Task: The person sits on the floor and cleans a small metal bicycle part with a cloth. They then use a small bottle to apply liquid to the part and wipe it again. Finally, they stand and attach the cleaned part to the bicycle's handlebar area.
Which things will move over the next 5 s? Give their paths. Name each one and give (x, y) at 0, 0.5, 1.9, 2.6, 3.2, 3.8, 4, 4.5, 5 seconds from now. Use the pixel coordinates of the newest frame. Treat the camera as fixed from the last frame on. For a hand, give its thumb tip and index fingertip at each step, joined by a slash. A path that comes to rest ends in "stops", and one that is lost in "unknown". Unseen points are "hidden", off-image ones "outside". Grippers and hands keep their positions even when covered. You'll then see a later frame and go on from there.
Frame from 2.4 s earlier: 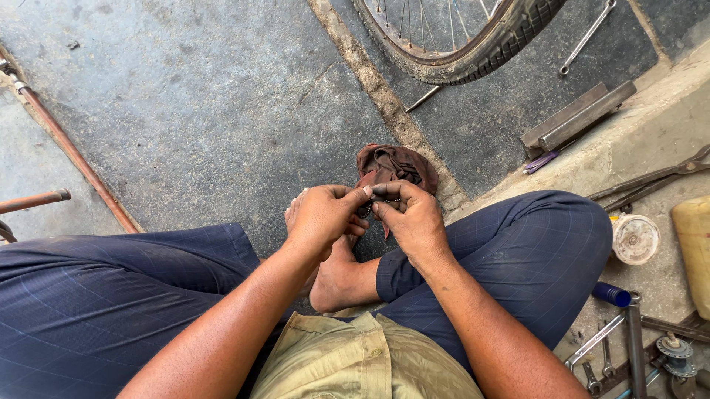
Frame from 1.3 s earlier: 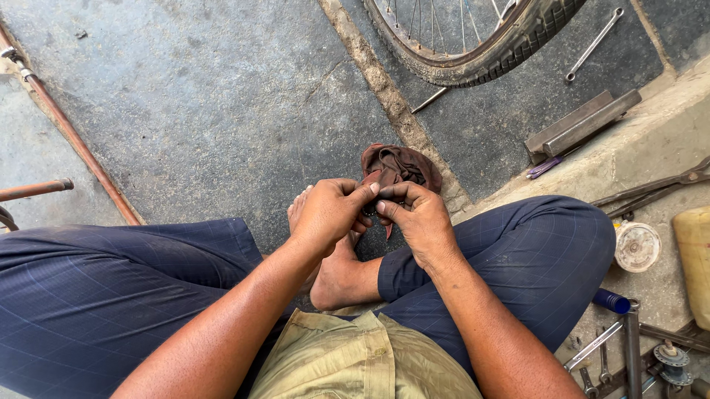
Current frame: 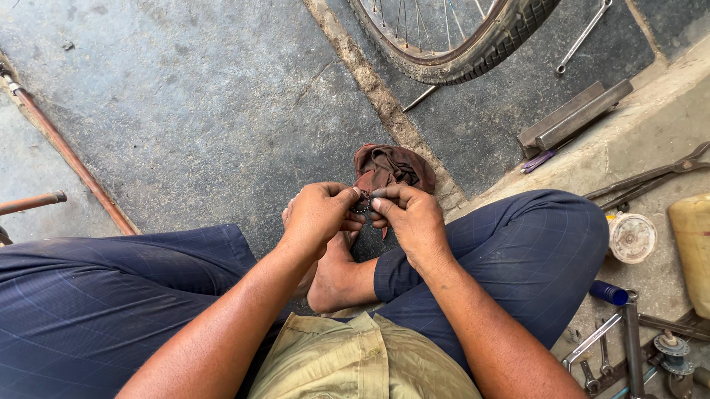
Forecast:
left hand: (354, 190)/(358, 198) (357, 193)/(358, 202) (366, 196)/(359, 194) (355, 192)/(363, 200) (358, 195)/(361, 201) (358, 194)/(351, 191) (355, 199)/(347, 197) (349, 189)/(339, 188) (360, 206)/(350, 205)
right hand: (377, 202)/(373, 197) (376, 201)/(372, 197) (373, 201)/(373, 205) (373, 205)/(369, 196) (368, 206)/(369, 186) (363, 193)/(364, 188) (368, 190)/(368, 185) (381, 183)/(379, 178) (380, 201)/(375, 196)

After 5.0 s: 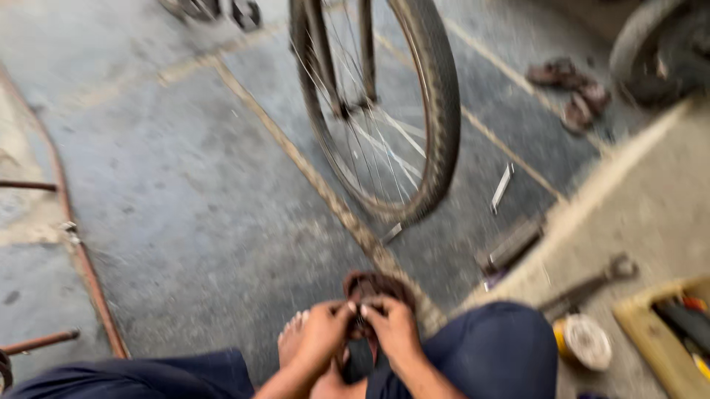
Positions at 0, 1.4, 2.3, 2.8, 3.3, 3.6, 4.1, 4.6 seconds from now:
left hand: (348, 314)/(341, 315) (357, 304)/(362, 308) (349, 301)/(356, 313) (356, 308)/(359, 316) (356, 306)/(356, 320) stops

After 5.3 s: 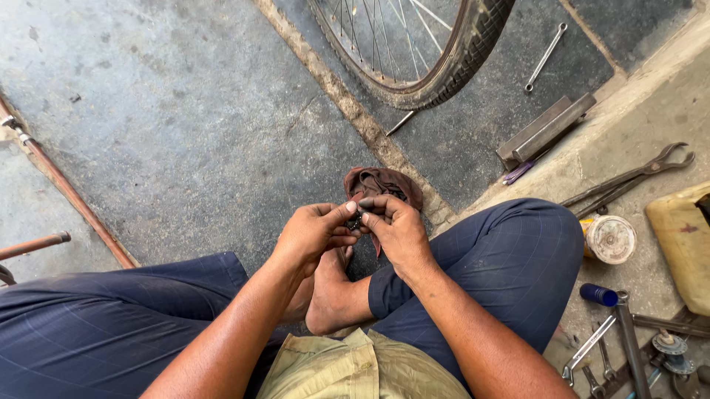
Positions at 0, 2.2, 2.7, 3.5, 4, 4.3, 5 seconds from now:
left hand: (350, 203)/(355, 217) (357, 221)/(345, 242) (355, 213)/(360, 225) (362, 218)/(347, 231) (355, 219)/(346, 234) stops
right hand: (364, 216)/(360, 206) (366, 223)/(361, 214) (367, 222)/(364, 216) (363, 223)/(364, 215) (357, 225)/(354, 220) (362, 225)/(360, 219) (363, 226)/(365, 223)

